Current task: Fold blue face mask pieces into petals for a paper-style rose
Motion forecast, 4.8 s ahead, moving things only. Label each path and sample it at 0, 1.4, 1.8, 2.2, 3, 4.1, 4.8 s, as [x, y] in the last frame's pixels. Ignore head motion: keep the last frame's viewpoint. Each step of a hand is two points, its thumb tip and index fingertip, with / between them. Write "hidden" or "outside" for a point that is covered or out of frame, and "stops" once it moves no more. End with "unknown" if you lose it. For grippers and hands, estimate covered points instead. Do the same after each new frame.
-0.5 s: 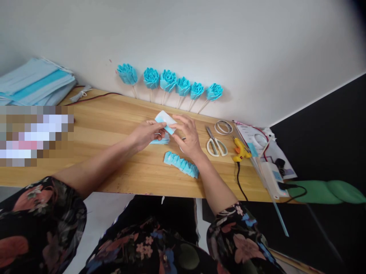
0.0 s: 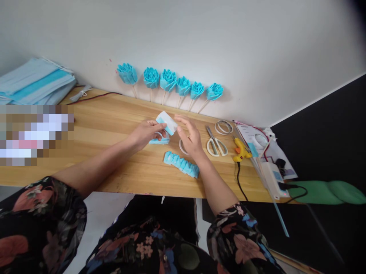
blue and white face mask piece: [167, 123] [169, 121] [169, 121] [168, 121] [170, 122] [171, 134] [173, 130]
left hand: [169, 125]/[166, 132] [168, 125]/[164, 134] [168, 124]/[165, 133] [169, 125]/[166, 133] [172, 131]/[169, 136] stops
right hand: [177, 128]/[172, 121] [170, 134]/[169, 134] [171, 133]/[170, 133] [175, 131]/[173, 130] [176, 126]/[177, 118] [174, 129]/[173, 128] [173, 129]/[173, 120]

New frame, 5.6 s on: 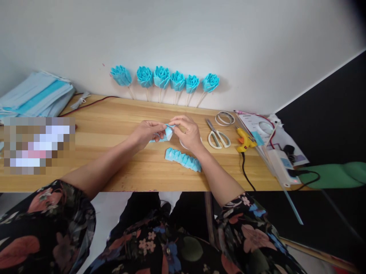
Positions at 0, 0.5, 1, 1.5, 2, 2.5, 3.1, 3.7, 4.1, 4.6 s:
blue and white face mask piece: [169, 131] [167, 130] [168, 126] [171, 122] [171, 122] [169, 123] [167, 121] [170, 124] stops
right hand: [173, 126]/[168, 126] [173, 125]/[167, 124] [173, 120]/[171, 130] [172, 122]/[175, 128] [173, 122]/[175, 128] [173, 121]/[174, 129] [169, 126]/[175, 132] [169, 124]/[174, 131] stops

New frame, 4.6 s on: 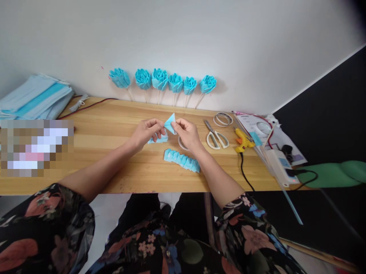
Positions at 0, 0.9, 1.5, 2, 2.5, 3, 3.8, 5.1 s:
right hand: [171, 122]/[174, 130] [170, 124]/[172, 130] [169, 124]/[172, 130] [176, 118]/[177, 124] [172, 128]/[167, 121] [168, 128]/[169, 129] [169, 127]/[169, 117] [167, 129]/[168, 128]

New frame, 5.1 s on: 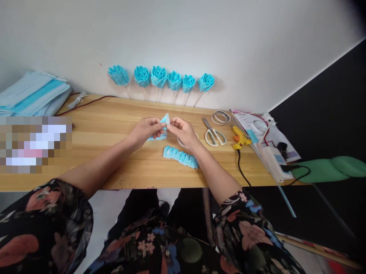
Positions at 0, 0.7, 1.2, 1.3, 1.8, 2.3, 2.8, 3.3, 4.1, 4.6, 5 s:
right hand: [167, 125]/[167, 125] [167, 125]/[167, 125] [172, 125]/[163, 124] [171, 126]/[162, 124] [169, 123]/[165, 124] [167, 124]/[165, 119] [167, 123]/[165, 120] [169, 124]/[164, 118] [170, 121]/[168, 126] stops

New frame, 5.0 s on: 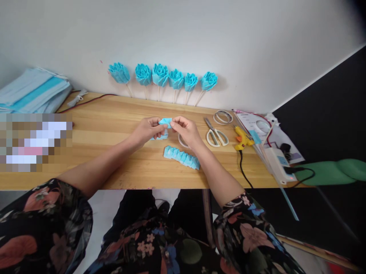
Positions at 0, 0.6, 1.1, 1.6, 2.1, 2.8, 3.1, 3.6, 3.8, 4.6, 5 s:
right hand: [170, 122]/[172, 126] [170, 123]/[171, 126] [167, 125]/[169, 128] [168, 125]/[171, 129] [169, 124]/[172, 128] [169, 125]/[172, 128] [169, 124]/[169, 128] [168, 126]/[172, 130] [169, 123]/[170, 130] [169, 125]/[172, 130] [194, 102]/[190, 106]

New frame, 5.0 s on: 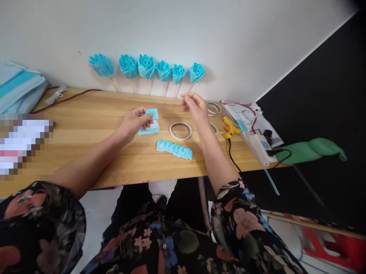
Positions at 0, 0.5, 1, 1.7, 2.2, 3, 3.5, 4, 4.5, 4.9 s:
blue and white face mask piece: [152, 114] [158, 118] [156, 117] [146, 106] [142, 101] [139, 102] [150, 115] [145, 107] [151, 112] [147, 107]
thin white tape roll: [180, 131] [178, 130] [172, 128] [162, 113] [163, 107] [158, 111] [160, 116] [159, 114] [161, 116] [161, 113]
left hand: [154, 116]/[150, 118] [161, 119]/[155, 121] [159, 119]/[152, 122] [149, 107]/[147, 112] [144, 101]/[145, 106] [140, 101]/[142, 110] [153, 115]/[148, 118] [147, 107]/[144, 114] [151, 112]/[147, 116] [149, 108]/[146, 114]
right hand: [183, 93]/[180, 98] [179, 141]/[182, 138] [184, 125]/[182, 127] [176, 107]/[172, 105] [176, 112]/[172, 108] [174, 120]/[166, 112] [169, 118]/[170, 121] [172, 119]/[165, 115] stops

